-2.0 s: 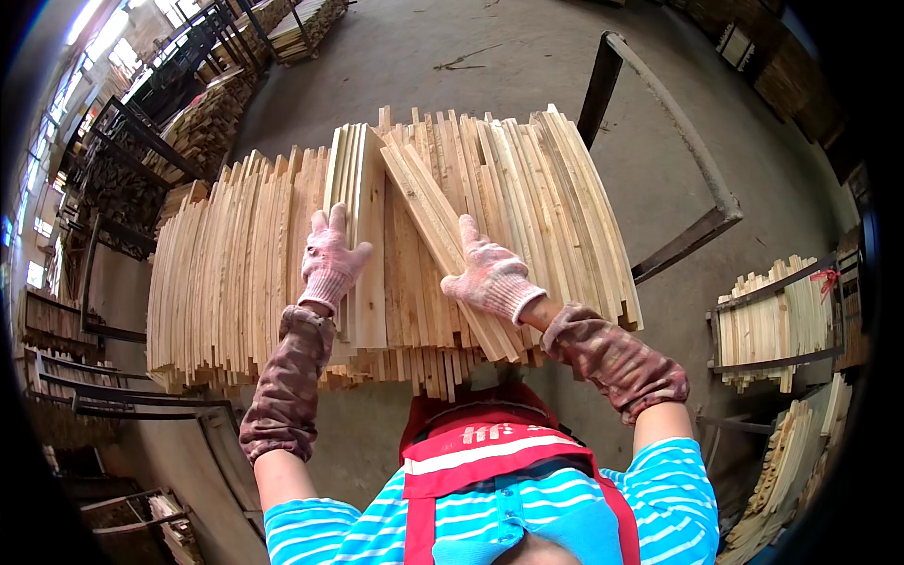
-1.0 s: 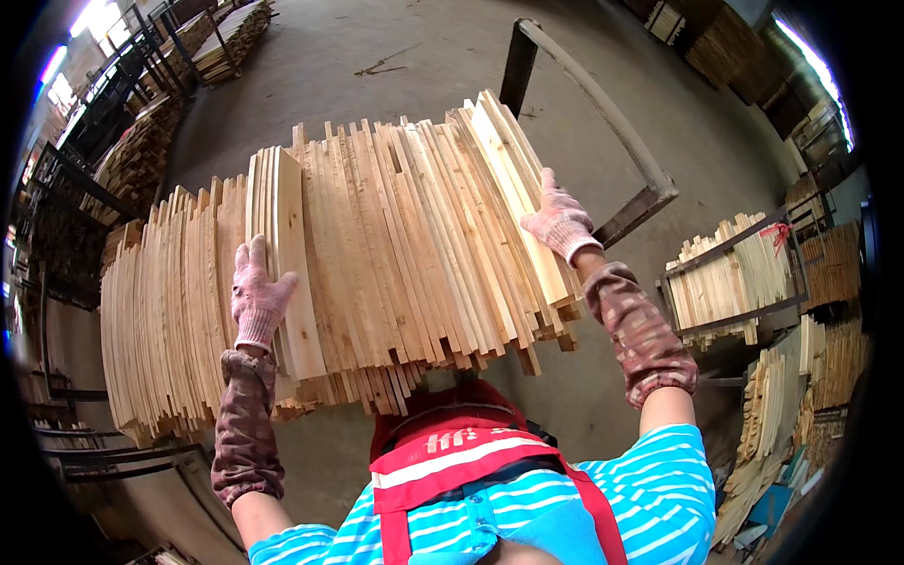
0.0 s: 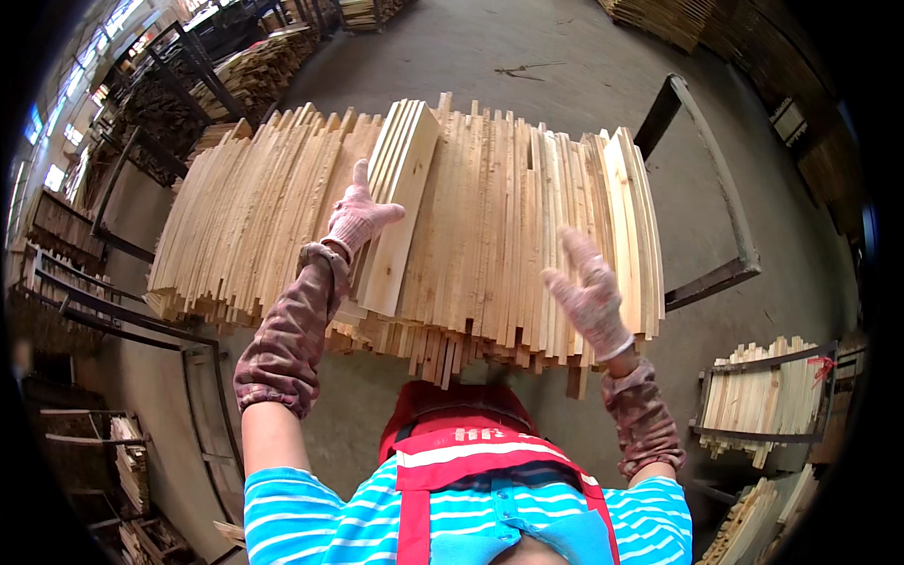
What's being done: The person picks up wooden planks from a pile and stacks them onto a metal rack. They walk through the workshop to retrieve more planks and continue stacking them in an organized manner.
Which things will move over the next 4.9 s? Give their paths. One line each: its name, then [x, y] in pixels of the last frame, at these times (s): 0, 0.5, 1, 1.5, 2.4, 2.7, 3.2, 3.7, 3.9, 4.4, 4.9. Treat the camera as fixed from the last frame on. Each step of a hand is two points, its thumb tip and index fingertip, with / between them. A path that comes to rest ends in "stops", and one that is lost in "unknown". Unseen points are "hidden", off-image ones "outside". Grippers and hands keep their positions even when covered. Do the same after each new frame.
bundle of pale knotted planks: [395, 201] [352, 275] [276, 435] outside outside outside outside hidden hidden hidden hidden
left hand: [395, 214]/[355, 165] [337, 287]/[320, 258] [287, 462]/[259, 431] outside outside outside outside unknown
right hand: [547, 274]/[561, 232] [419, 327]/[414, 287] [316, 468]/[294, 426] outside/[269, 545] outside outside outside unknown

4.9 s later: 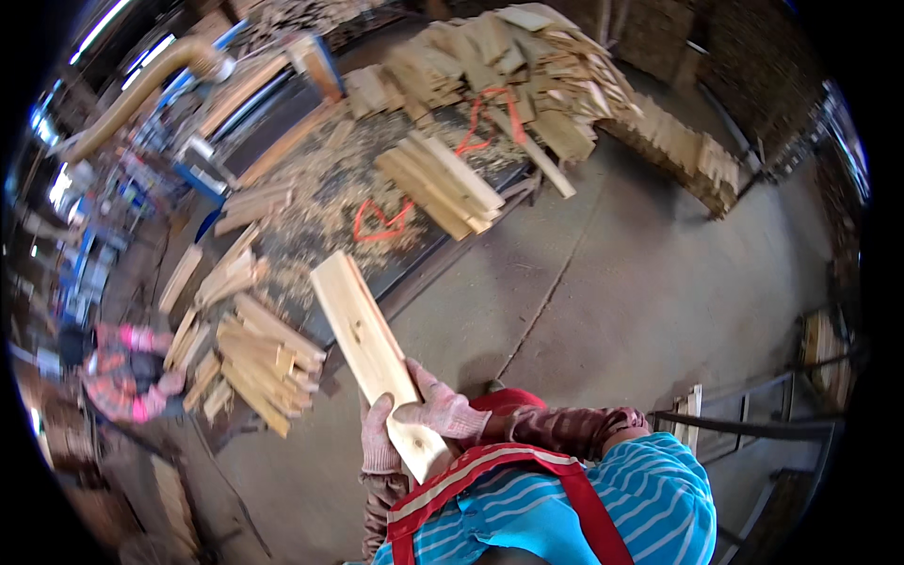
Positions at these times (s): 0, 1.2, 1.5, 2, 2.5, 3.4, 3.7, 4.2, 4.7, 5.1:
bundle of pale knotted planks: [376, 362] [459, 178] [467, 163] [474, 131] [472, 131] [466, 129] [465, 128] [469, 138] [397, 177] [361, 216]
whitish wooden plank: hidden [529, 6] [529, 6] [518, 8] [524, 3] [544, 3] outside [475, 114] [408, 172] [379, 213]
left hand: [386, 398]/[385, 370] [438, 186]/[449, 193] [455, 168]/[454, 173] [472, 136]/[454, 149] [476, 135]/[456, 154] [467, 134]/[456, 147] [465, 134]/[450, 146] [486, 144]/[453, 156] [419, 188]/[385, 195] [386, 224]/[352, 227]
right hand: [398, 408]/[405, 355] [556, 202]/[561, 201] [558, 84]/[563, 69] [517, 30]/[521, 20] [523, 14]/[526, 8] [538, 5]/[541, 11] outside/[537, 9] [508, 132]/[492, 122] [437, 191]/[426, 176] [395, 232]/[395, 220]

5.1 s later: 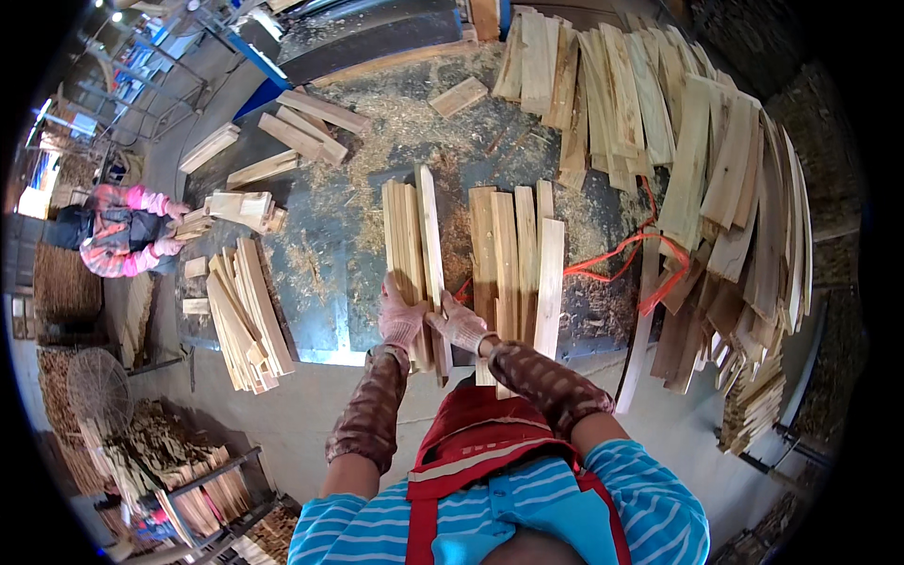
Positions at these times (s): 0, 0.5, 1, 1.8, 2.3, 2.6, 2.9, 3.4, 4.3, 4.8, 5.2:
long brownish wooden plank: hidden hidden [788, 240] [791, 273] [505, 224] [361, 267] [388, 274] [385, 270] [374, 244] stops
yellowish flat plank: hidden hidden hidden hidden [215, 346] [215, 346] [215, 346] [215, 346] [216, 330] [226, 331] [235, 330]
few short tan planks: hidden hidden hidden hidden [230, 319] [230, 319] [230, 319] [230, 319] [215, 310] [232, 292] [261, 301]
left hand: [427, 303]/[389, 273] [425, 293]/[381, 275] [398, 277]/[360, 267] [753, 305]/[745, 257] [533, 294]/[537, 291] [380, 316]/[362, 281] [401, 319]/[397, 287] [399, 319]/[380, 310] [251, 370]/[245, 378] [253, 373]/[260, 372] [265, 360]/[271, 362]
right hand: [429, 318]/[446, 287] [434, 334]/[437, 314] [668, 244]/[688, 210] [784, 312]/[785, 296] [541, 376]/[552, 319] [469, 336]/[479, 299] [450, 326]/[453, 308] [409, 320]/[412, 287] [259, 328]/[259, 297] [283, 315]/[286, 300] [302, 325]/[309, 315]

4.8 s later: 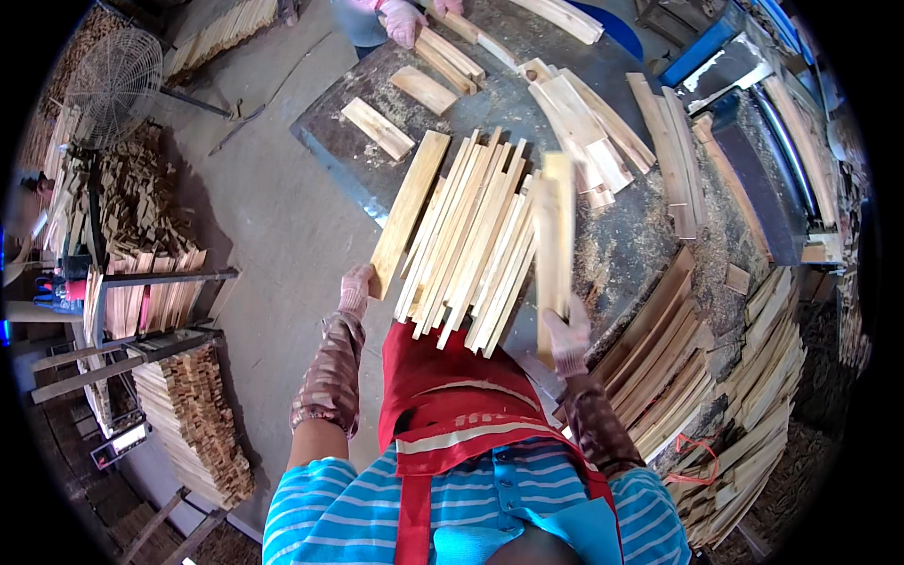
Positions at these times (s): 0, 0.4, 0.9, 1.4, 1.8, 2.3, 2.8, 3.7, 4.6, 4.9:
yellowish flat plank: [407, 212] [418, 222] [418, 224] [350, 315] [243, 389] [195, 488] [182, 509] hidden hidden hidden
few short tan planks: [555, 254] [527, 261] [528, 259] [432, 302] [263, 359] [174, 432] [166, 462] hidden hidden hidden
large bundle of pale slats: [470, 240] [473, 247] [480, 246] [411, 301] [277, 353] [204, 444] [194, 479] [190, 449] stops
left hand: [371, 267]/[375, 270] [401, 269]/[398, 270] [437, 249]/[414, 227] [381, 323]/[362, 295] [272, 390]/[256, 376] [220, 470]/[217, 471] [208, 499]/[207, 500] [209, 459]/[212, 464] [208, 409]/[212, 405] [192, 377]/[195, 362]
right hand: [547, 310]/[557, 293] [524, 311]/[531, 302] [521, 274]/[532, 270] [461, 305]/[478, 288] [307, 348]/[326, 311] [201, 426]/[200, 405] [186, 464]/[186, 445] [191, 447]/[195, 443] [230, 409]/[235, 406] [233, 359]/[239, 355]

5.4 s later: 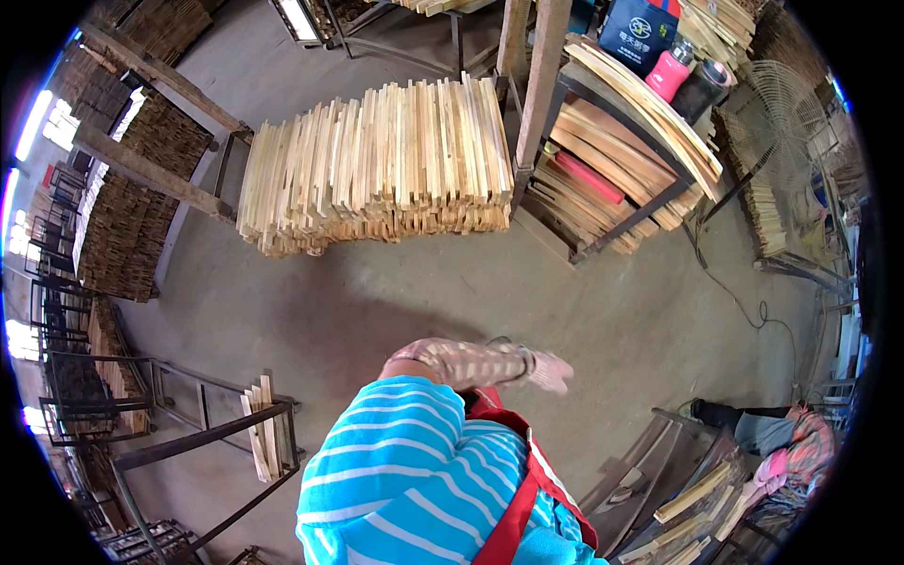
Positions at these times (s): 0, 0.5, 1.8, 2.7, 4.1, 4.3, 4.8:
pale smooth plank: hidden hidden hidden [317, 173] [370, 180] [366, 180] [354, 172]
left hand: [559, 392]/[566, 377] [396, 320]/[381, 296] [311, 191]/[290, 180] stops
right hand: [525, 459]/[523, 462] [490, 466]/[488, 472] [308, 235]/[312, 242] [309, 231]/[316, 236] [383, 241]/[378, 246] [381, 240]/[378, 244] [337, 231]/[341, 237]

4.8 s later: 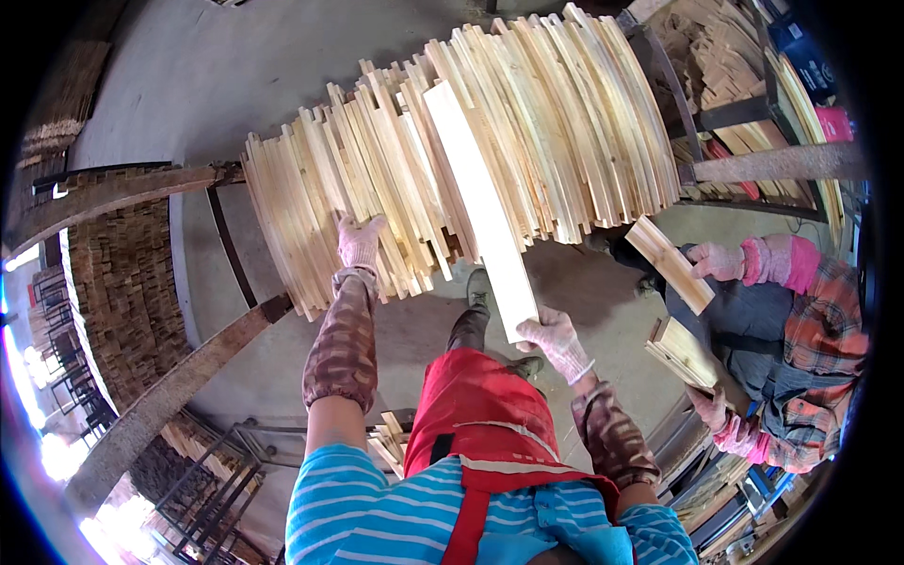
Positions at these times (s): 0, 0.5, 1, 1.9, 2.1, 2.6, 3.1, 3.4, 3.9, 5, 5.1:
pale smooth plank: [483, 209] [348, 231] [353, 231] [352, 220] hidden hidden hidden hidden hidden hidden hidden
left hand: [381, 223]/[347, 221] [335, 210]/[338, 213] [368, 211]/[351, 206] [350, 194]/[347, 205] [337, 206]/[344, 202] [679, 255]/[673, 247] [783, 368]/[779, 356] [647, 401]/[638, 395] [664, 417]/[659, 408] [675, 498]/[684, 485] [674, 504]/[684, 493]
right hand: [519, 326]/[516, 322] [398, 327]/[409, 314] [435, 275]/[441, 273] [474, 323]/[474, 320] [522, 362]/[521, 354] [535, 437]/[534, 433] [537, 440]/[539, 435] [575, 454]/[575, 450] [566, 480]/[564, 477] [613, 560]/[610, 560] outside

